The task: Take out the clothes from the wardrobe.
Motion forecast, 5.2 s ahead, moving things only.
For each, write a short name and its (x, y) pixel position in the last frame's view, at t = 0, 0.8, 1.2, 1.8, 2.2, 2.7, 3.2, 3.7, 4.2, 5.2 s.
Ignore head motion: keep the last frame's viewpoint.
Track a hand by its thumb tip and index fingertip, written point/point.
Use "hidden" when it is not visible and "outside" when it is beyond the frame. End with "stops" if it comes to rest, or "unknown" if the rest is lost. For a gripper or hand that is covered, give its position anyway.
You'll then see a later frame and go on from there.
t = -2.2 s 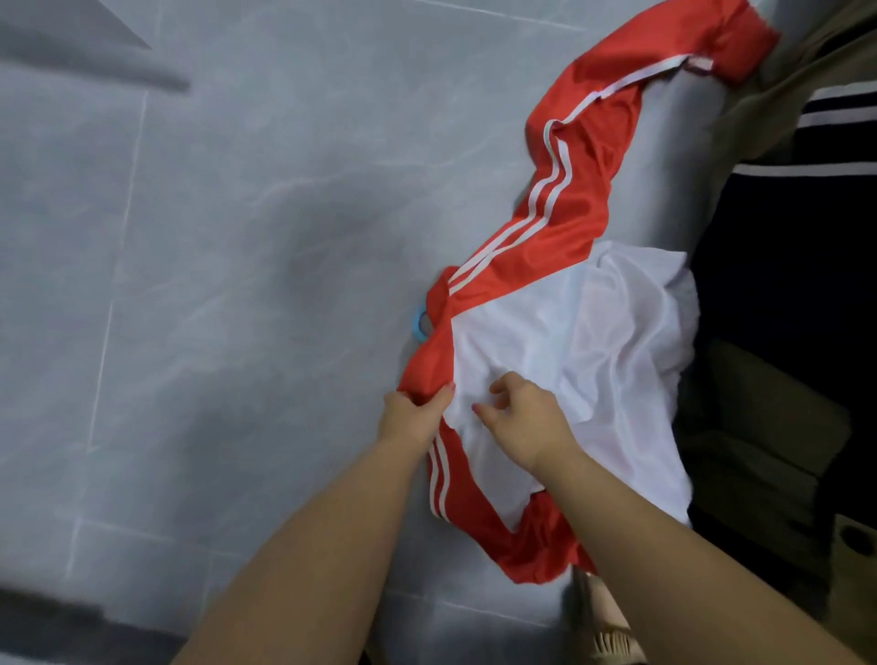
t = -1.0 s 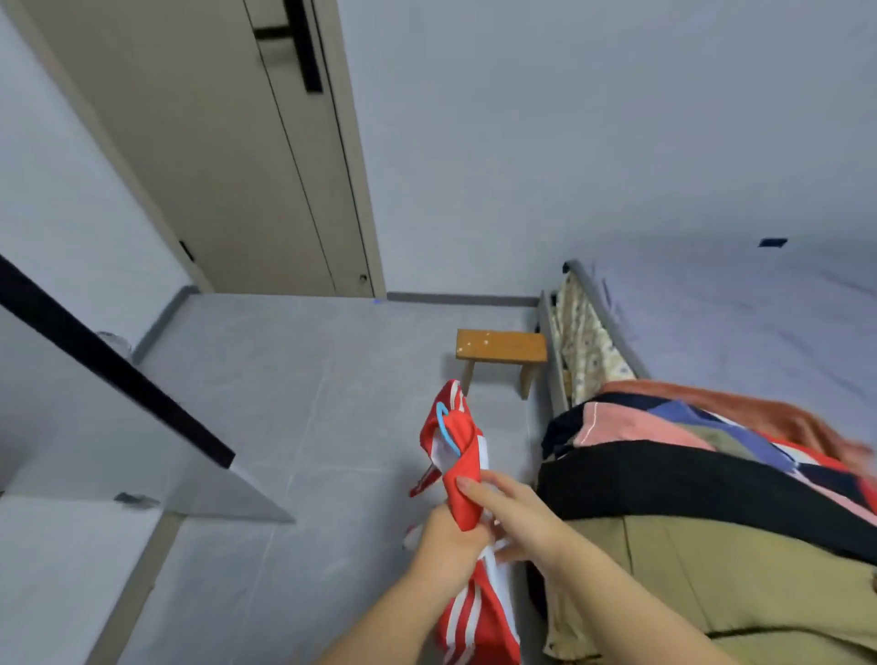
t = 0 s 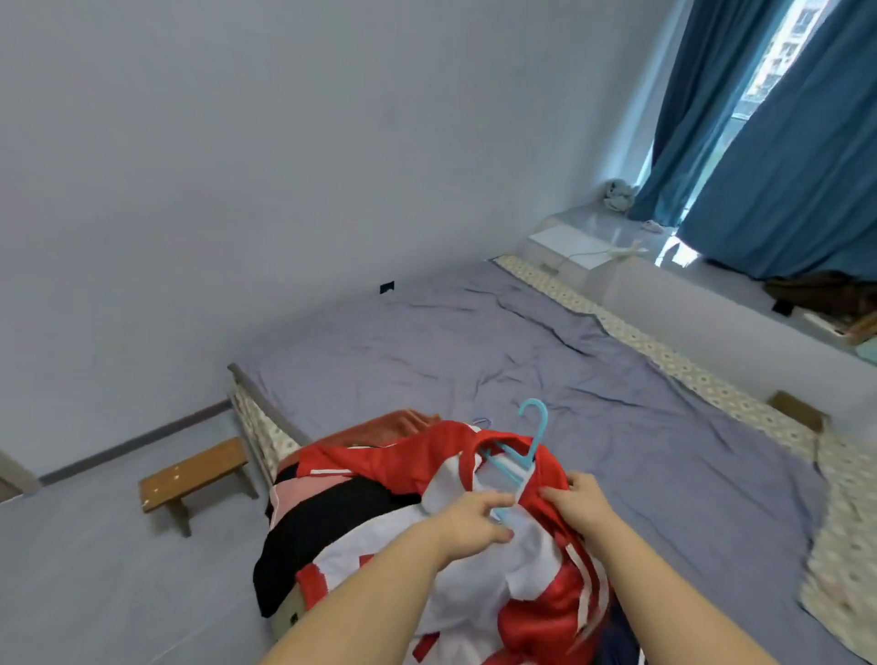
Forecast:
red and white track jacket: (473, 555) (345, 448) stops
left hand: (507, 534)/(512, 499) (231, 474)/(233, 480) outside unknown
right hand: (545, 506)/(542, 507) (367, 427)/(370, 439) outside unknown

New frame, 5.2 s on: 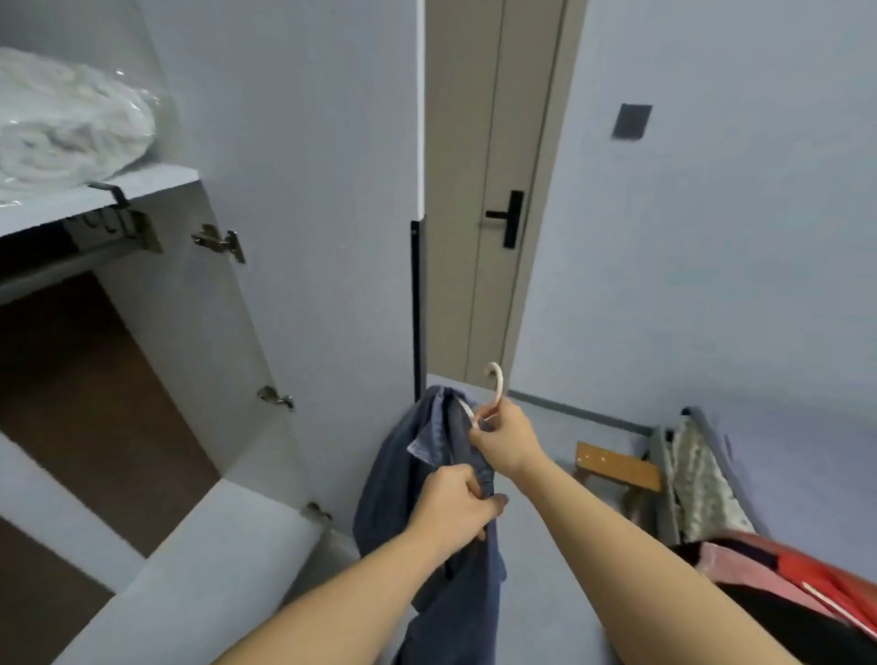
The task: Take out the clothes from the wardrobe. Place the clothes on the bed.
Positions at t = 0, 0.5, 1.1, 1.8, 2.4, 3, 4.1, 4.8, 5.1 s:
blue denim jacket: (438, 548) outside outside outside stops
left hand: (507, 496)/(484, 503) outside outside outside outside (597, 438)/(570, 443) (481, 416)/(459, 414) outside outside
right hand: (478, 431)/(482, 421) outside outside outside outside (692, 459)/(702, 465) (566, 408)/(577, 400) outside outside

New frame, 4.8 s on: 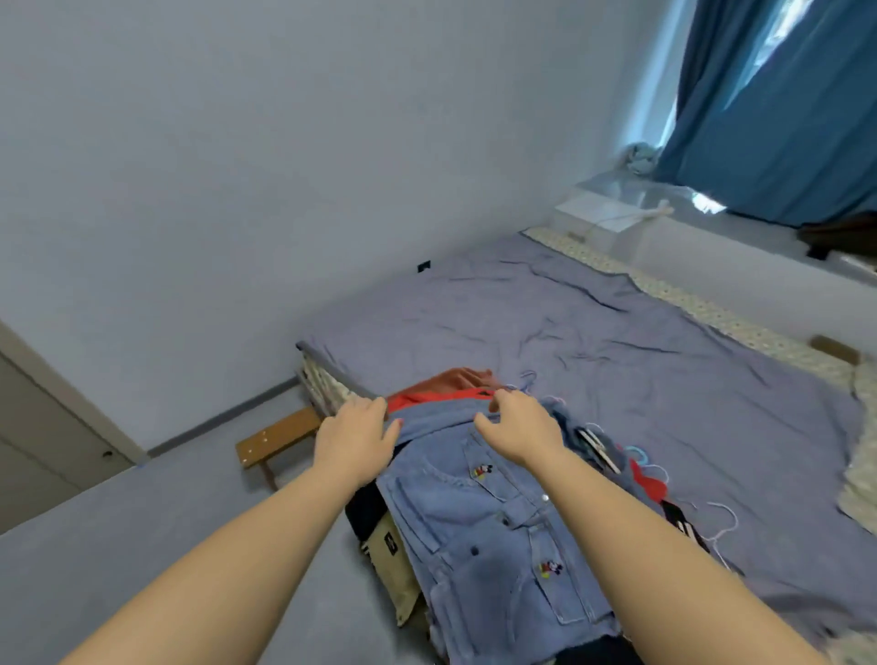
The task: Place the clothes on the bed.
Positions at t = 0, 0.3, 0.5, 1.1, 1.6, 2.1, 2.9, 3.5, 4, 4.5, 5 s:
blue denim jacket: (496, 535) (496, 535) (496, 535) (496, 535) (496, 535) (496, 535) (514, 514) (421, 493) (157, 640) outside outside
left hand: (398, 415)/(381, 423) (511, 426)/(493, 436) (542, 436)/(525, 441) (550, 432)/(537, 435) (580, 433)/(572, 438) (609, 439)/(601, 443) (567, 379)/(576, 382) (287, 374)/(301, 375) outside unknown
right hand: (479, 411)/(495, 411) (592, 445)/(605, 447) (607, 459)/(618, 464) (617, 477)/(634, 483) (617, 466)/(627, 469) (641, 494)/(643, 498) (595, 449)/(592, 446) (368, 427)/(376, 428) outside/(13, 656) outside unknown

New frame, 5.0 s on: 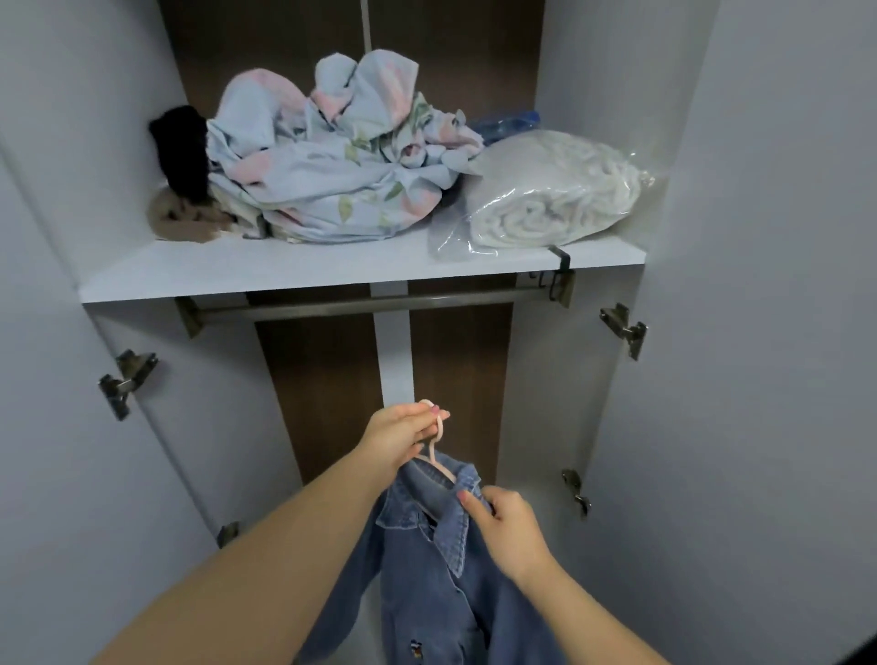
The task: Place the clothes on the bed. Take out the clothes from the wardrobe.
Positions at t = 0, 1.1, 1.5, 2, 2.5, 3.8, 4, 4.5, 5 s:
blue denim jacket: (438, 583) (503, 423) (534, 430) (533, 433) (529, 410) hidden hidden hidden hidden
left hand: (441, 412)/(442, 411) (454, 343)/(459, 338) (453, 354)/(452, 350) (424, 363)/(428, 358) (457, 377)/(459, 382) unknown
right hand: (460, 490)/(495, 519) (516, 313)/(528, 330) (530, 329)/(533, 348) (554, 331)/(559, 350) (581, 365)/(589, 378) unknown

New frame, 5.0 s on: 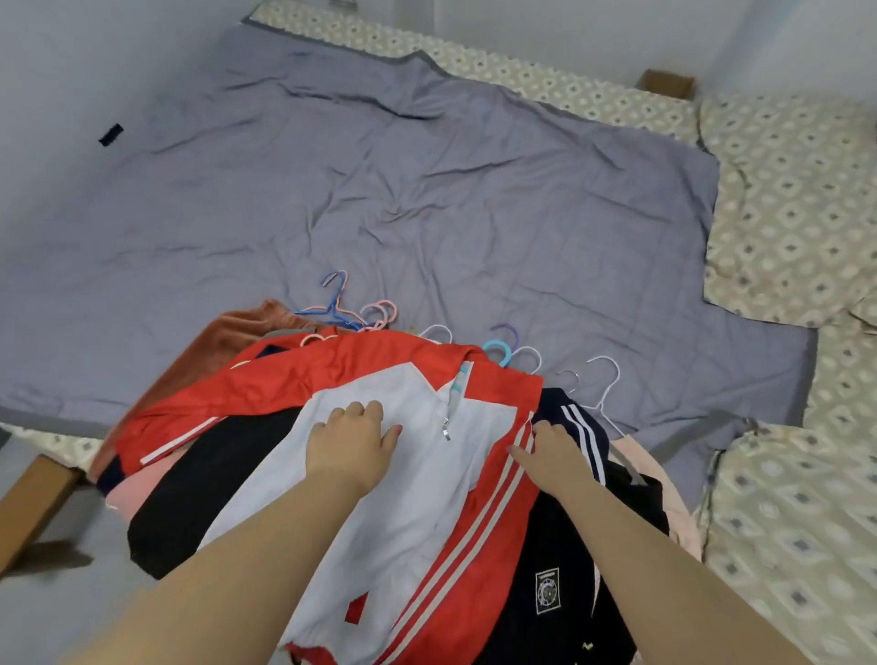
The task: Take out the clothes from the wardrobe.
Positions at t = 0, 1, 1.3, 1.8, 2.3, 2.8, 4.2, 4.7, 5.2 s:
red and white track jacket: (397, 494) (382, 479) (366, 504) (300, 576) (261, 616) (291, 584) (315, 559) (312, 569) (262, 619)
khaki and black jacket: (548, 583) (548, 583) (548, 583) (548, 583) (548, 583) (548, 583) (444, 516) (430, 531) outside
left hand: (396, 420)/(377, 414) (421, 418)/(413, 399) (407, 399)/(416, 425) (272, 534)/(285, 537) (189, 599)/(203, 589) (241, 518)/(253, 523) (307, 463)/(309, 481) (301, 476)/(306, 505) (166, 607)/(178, 613)
right hand: (506, 443)/(531, 436) (471, 397)/(473, 391) (417, 432)/(404, 411) (253, 632)/(248, 621) (354, 540)/(367, 537) (443, 475)/(467, 480) (468, 432)/(506, 416) (451, 419)/(459, 411) (314, 545)/(302, 547)

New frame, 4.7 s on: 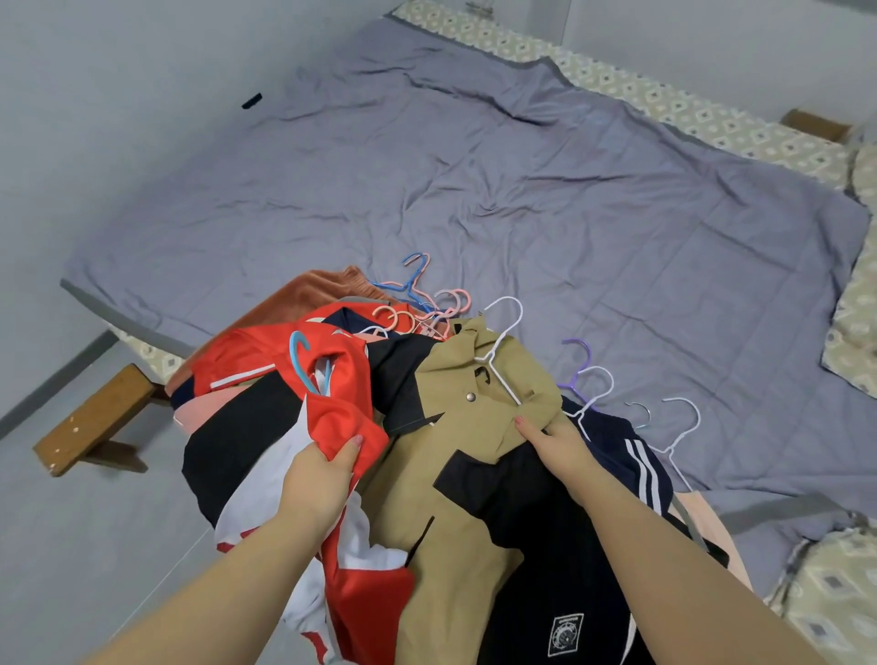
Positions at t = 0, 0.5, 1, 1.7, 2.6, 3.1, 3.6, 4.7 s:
red and white track jacket: (336, 528) (213, 624) outside hidden hidden hidden hidden hidden
khaki and black jacket: (480, 507) (403, 533) outside outside hidden hidden hidden hidden
left hand: (354, 426)/(352, 455) (214, 502)/(222, 513) outside unknown
right hand: (510, 414)/(518, 410) (358, 488)/(346, 488) outside unknown

